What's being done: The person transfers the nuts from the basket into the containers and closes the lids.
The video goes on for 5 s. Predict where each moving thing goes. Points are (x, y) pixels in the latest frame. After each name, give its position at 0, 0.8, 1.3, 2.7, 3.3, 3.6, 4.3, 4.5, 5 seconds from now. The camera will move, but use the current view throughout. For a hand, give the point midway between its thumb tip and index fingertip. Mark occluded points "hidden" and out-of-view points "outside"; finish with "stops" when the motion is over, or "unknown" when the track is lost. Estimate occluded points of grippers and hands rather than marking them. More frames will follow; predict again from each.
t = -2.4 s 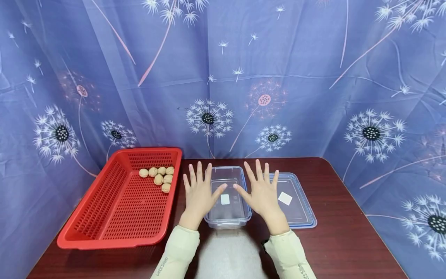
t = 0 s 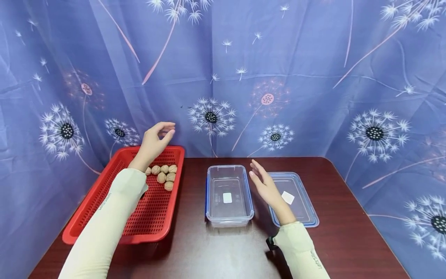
tan walnut: (148, 170) (148, 170) (148, 170) (148, 170) (146, 169) (145, 166) (149, 152) (150, 150) (161, 142)
left hand: (177, 128) (150, 144) (146, 159) (148, 172) (147, 170) (146, 167) (150, 153) (152, 150) (162, 141)
right hand: (253, 166) (254, 177) (252, 183) (251, 186) (250, 186) unknown

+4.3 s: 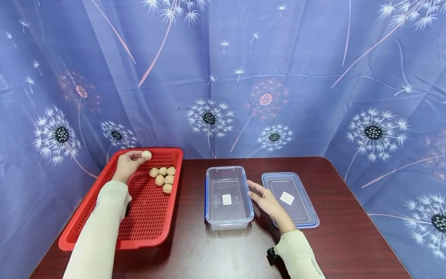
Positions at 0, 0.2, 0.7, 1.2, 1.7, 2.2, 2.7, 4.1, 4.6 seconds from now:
tan walnut: (146, 155) (148, 152) (158, 144) (172, 135) (195, 129) (222, 141) (231, 161) (238, 193) (239, 194)
left hand: (148, 155) (150, 152) (159, 143) (173, 135) (198, 129) (223, 141) (233, 161) (241, 183) (240, 174)

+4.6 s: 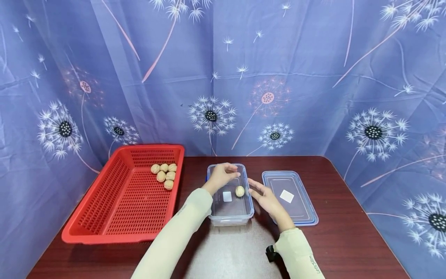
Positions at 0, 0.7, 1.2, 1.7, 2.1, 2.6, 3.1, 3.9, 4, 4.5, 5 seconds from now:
tan walnut: (155, 169) (155, 169) (155, 169) (155, 169) (155, 169) (155, 169) (155, 169) (154, 168) (153, 167) (156, 159) (166, 151)
left hand: (241, 171) (227, 144) (200, 131) (168, 135) (156, 148) (153, 162) (156, 169) (154, 169) (153, 168) (157, 160) (167, 151)

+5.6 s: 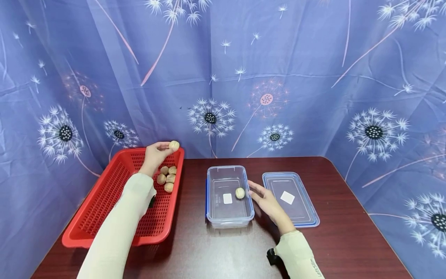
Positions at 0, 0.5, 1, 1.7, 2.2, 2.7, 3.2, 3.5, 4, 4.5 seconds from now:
tan walnut: (174, 146) (187, 143) (198, 141) (216, 141) (227, 154) (233, 169) (235, 176) (236, 179) stops
left hand: (176, 146) (189, 143) (200, 142) (218, 141) (229, 156) (234, 169) (237, 177) (237, 177) (233, 167) (225, 148)

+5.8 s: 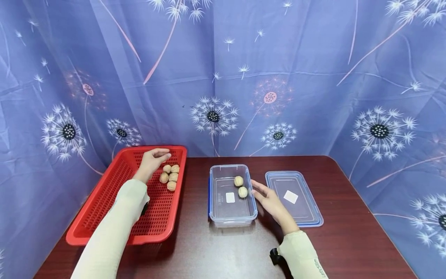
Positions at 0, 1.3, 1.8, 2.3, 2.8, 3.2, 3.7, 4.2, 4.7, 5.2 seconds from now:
tan walnut: (164, 177) (164, 178) (165, 177) (166, 170) (169, 160) (181, 153) (203, 150) (227, 163) (239, 190) (242, 200)
left hand: (171, 152) (166, 179) (167, 179) (168, 171) (171, 160) (183, 154) (206, 151) (230, 165) (242, 192) (245, 202)

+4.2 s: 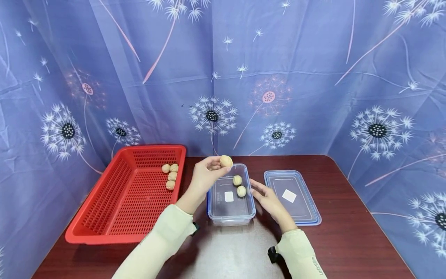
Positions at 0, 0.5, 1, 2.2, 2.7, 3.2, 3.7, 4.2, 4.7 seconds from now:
tan walnut: (226, 162) (238, 189) (241, 199) (241, 205) stops
left hand: (229, 164) (241, 191) (244, 201) (231, 176) (189, 146) (174, 157) (168, 174) (168, 183) (170, 186)

